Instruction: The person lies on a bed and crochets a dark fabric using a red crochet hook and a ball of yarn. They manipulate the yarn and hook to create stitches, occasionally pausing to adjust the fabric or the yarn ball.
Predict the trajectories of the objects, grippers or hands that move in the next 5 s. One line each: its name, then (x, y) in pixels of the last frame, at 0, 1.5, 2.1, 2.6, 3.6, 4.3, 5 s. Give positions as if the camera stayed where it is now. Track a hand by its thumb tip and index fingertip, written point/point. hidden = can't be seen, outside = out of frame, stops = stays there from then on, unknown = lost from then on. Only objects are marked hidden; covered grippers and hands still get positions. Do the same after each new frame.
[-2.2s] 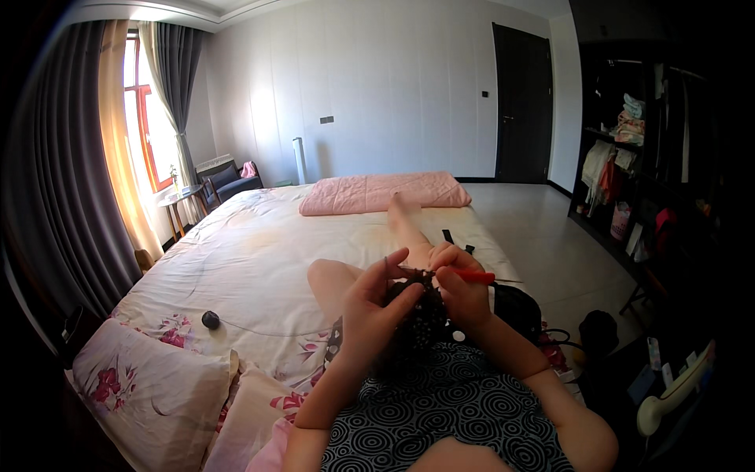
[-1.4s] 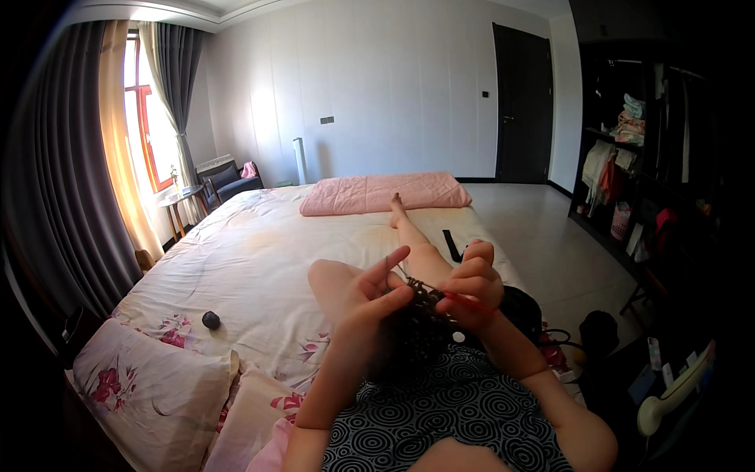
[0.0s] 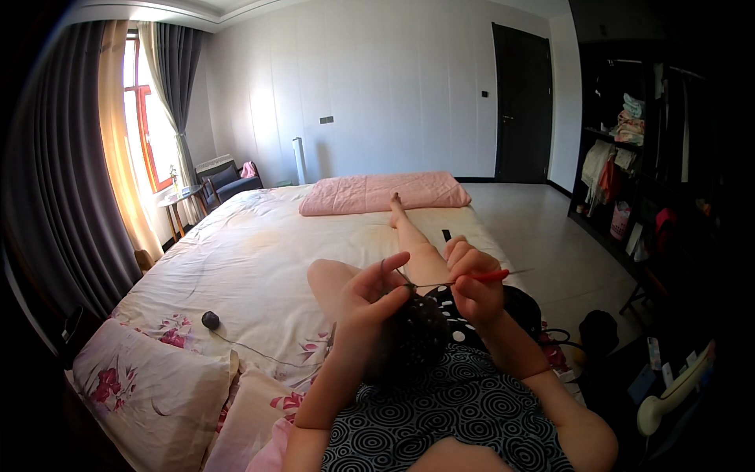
red crochet hook: (486, 276) (471, 263) (459, 280) (478, 281) (482, 280) (471, 254) (473, 246)
dark crocheted fabric: (413, 330) (417, 316) (414, 314) (413, 319) (411, 322) (415, 305) (411, 289)
left hand: (407, 291)/(403, 254) (414, 294)/(401, 245) (410, 286)/(390, 245) (399, 295)/(403, 255) (395, 285)/(394, 252) (408, 296)/(392, 242) (385, 289)/(357, 229)
right hand: (457, 284)/(455, 281) (450, 250)/(434, 255) (420, 274)/(419, 260) (450, 278)/(430, 270) (444, 289)/(435, 284) (446, 249)/(436, 256) (456, 234)/(442, 240)

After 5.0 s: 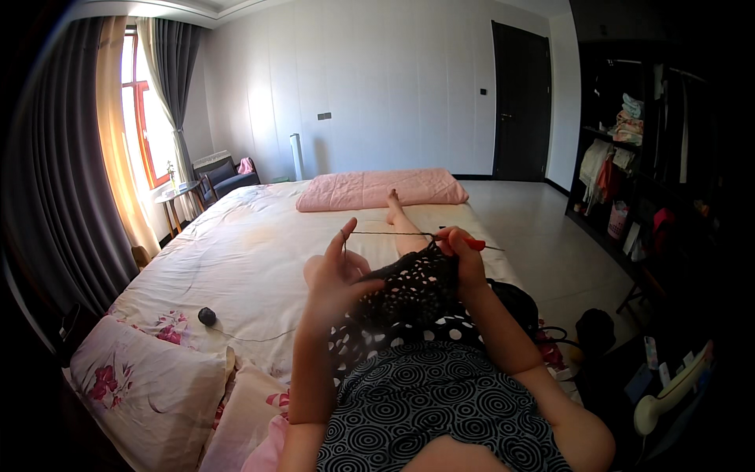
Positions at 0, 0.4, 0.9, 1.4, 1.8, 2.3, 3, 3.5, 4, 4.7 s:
red crochet hook: (471, 243) (463, 246) (448, 250) (449, 250) (447, 252) (449, 246) (441, 249) (416, 241) (400, 234) (376, 233)
dark crocheted fabric: (408, 286) (401, 286) (401, 299) (401, 301) (401, 301) (404, 300) (402, 305) (398, 300) (389, 287) (384, 290)
left hand: (381, 285)/(353, 224) (360, 265)/(350, 230) (391, 273)/(384, 238) (383, 267)/(378, 233) (383, 266)/(379, 234) (396, 288)/(378, 234) (396, 272)/(393, 243) (374, 255)/(372, 264) (356, 248)/(365, 252) (342, 247)/(353, 254)
right hand: (454, 230)/(439, 236) (446, 232)/(431, 238) (430, 239)/(415, 245) (432, 238)/(414, 246) (430, 241)/(412, 248) (438, 235)/(416, 244) (426, 242)/(408, 252) (402, 279)/(402, 273) (396, 277)/(398, 263) (411, 261)/(405, 257)

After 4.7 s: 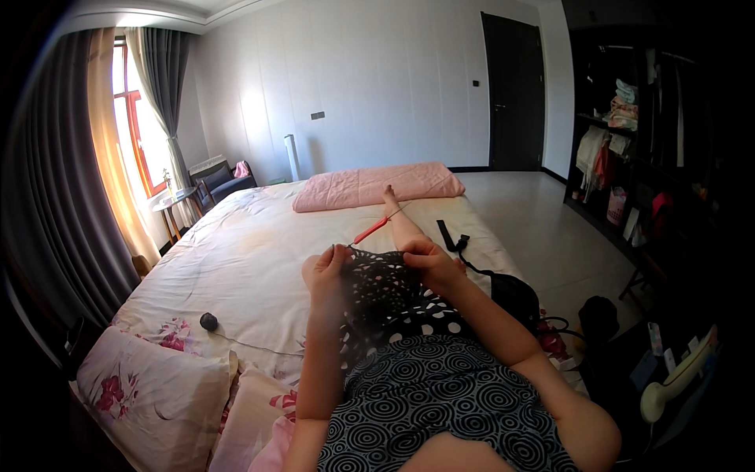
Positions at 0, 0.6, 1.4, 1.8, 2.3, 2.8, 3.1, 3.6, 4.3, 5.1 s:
red crochet hook: (370, 230) (372, 233) (430, 244) (440, 239) (441, 237) (435, 238) (428, 241) (434, 237) (414, 243) (414, 252)
left hand: (336, 246)/(349, 253) (337, 246)/(347, 253) (372, 287)/(367, 246) (362, 289)/(352, 236) (358, 287)/(348, 238) (363, 287)/(360, 244) (379, 283)/(374, 245) (375, 277)/(363, 238) (361, 269)/(357, 238) (366, 275)/(372, 273)
right hand: (406, 257)/(400, 253) (408, 259)/(402, 256) (414, 241)/(411, 247) (425, 235)/(422, 244) (429, 233)/(424, 240) (423, 235)/(419, 242) (415, 238)/(412, 244) (421, 238)/(417, 247) (393, 270)/(388, 263) (396, 269)/(393, 267)

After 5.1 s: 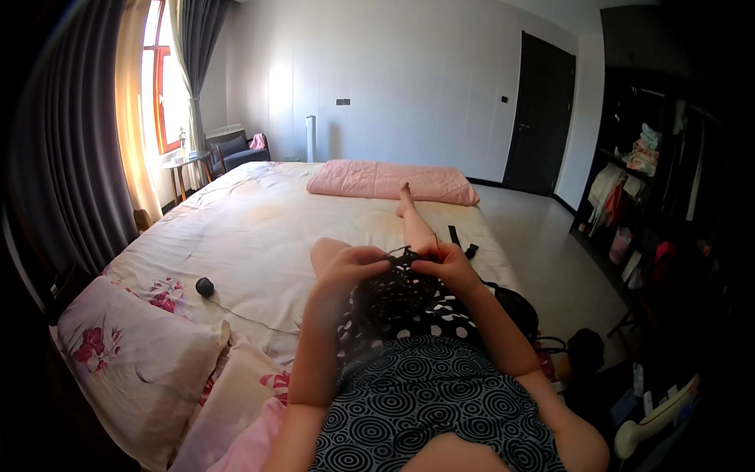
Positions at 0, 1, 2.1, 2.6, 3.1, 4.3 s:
red crochet hook: (436, 250) (442, 246) (404, 214) (407, 235) (403, 237) (409, 229)
dark crocheted fabric: (393, 293) (393, 282) (386, 258) (380, 236) (392, 231) (400, 210)
left hand: (386, 265)/(391, 264) (370, 256)/(371, 252) (371, 236)/(382, 237) (368, 235)/(375, 235) (374, 243)/(374, 247) (381, 242)/(383, 243)
right hand: (416, 265)/(413, 262) (423, 248)/(419, 253) (394, 219)/(395, 228) (398, 227)/(397, 231) (400, 236)/(399, 240) (411, 230)/(409, 234)

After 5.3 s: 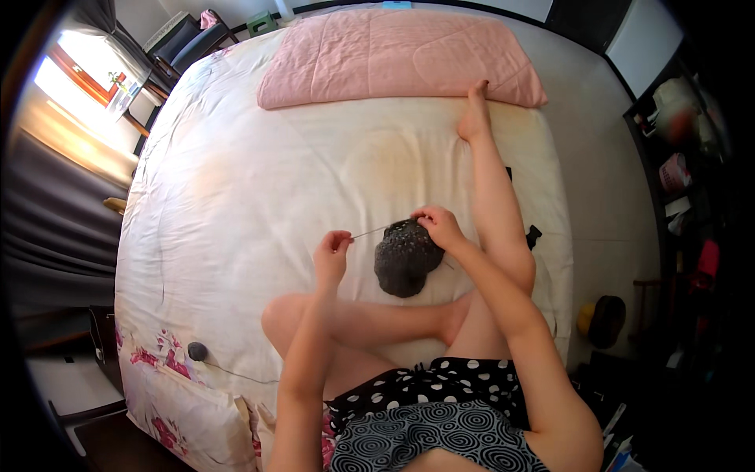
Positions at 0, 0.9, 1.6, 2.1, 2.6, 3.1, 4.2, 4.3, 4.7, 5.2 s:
dark crocheted fabric: (407, 256) (425, 219) (436, 199) (436, 199) (429, 196) (425, 283) (407, 311) (410, 312) (406, 311) (393, 305)
dark yarn ball: (197, 350) (191, 346) (308, 304) (357, 297) (341, 282) (332, 272) stops
left hand: (348, 243)/(345, 236) (202, 343)/(185, 341) (302, 317)/(282, 292) (369, 303)/(347, 267) (358, 278)/(352, 257) (422, 280)/(421, 269) (422, 313)/(421, 310) (420, 315)/(418, 312) (408, 312)/(409, 310) (391, 307)/(393, 305)
right hand: (421, 223)/(419, 216) (446, 193)/(440, 191) (341, 357)/(332, 342) (461, 337)/(462, 339) (446, 235)/(446, 231) (437, 273)/(432, 266) (436, 298)/(435, 290) (438, 290)/(437, 283) (472, 203)/(471, 206) (479, 128)/(481, 128)

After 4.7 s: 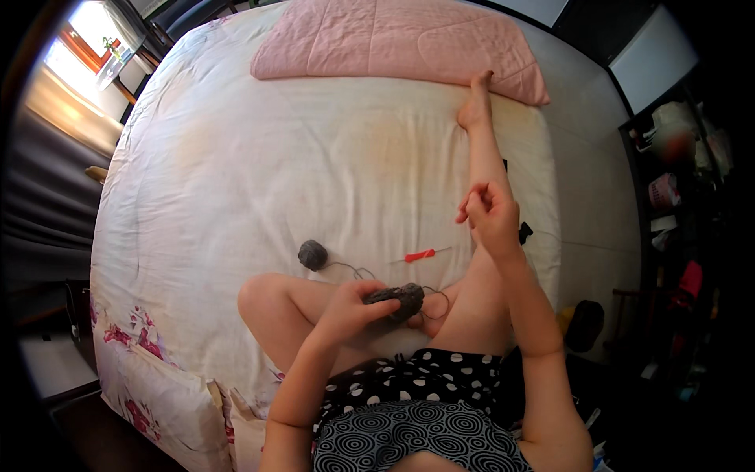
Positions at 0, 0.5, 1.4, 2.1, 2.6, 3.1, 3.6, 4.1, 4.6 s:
dark crocheted fabric: (396, 302) (380, 296) (406, 306) (405, 305) (404, 304) (415, 239) (425, 232) stops
dark yarn ball: (313, 255) (313, 255) (313, 255) (313, 255) (313, 255) (317, 250) (302, 294) (320, 294) (334, 339)
left hand: (395, 303)/(395, 301) (376, 296)/(378, 294) (388, 315)/(389, 299) (372, 295)/(376, 297) (379, 308)/(379, 287) (322, 258)/(317, 235) (285, 281)/(308, 259) (311, 308)/(313, 272) (329, 341)/(332, 310)
right hand: (470, 193)/(469, 197) (480, 119)/(482, 119) (435, 286)/(422, 281) (425, 274)/(415, 277) (427, 285)/(422, 287) (431, 185)/(431, 184) (364, 270)/(361, 263) (394, 299)/(388, 288) (386, 297)/(386, 262)

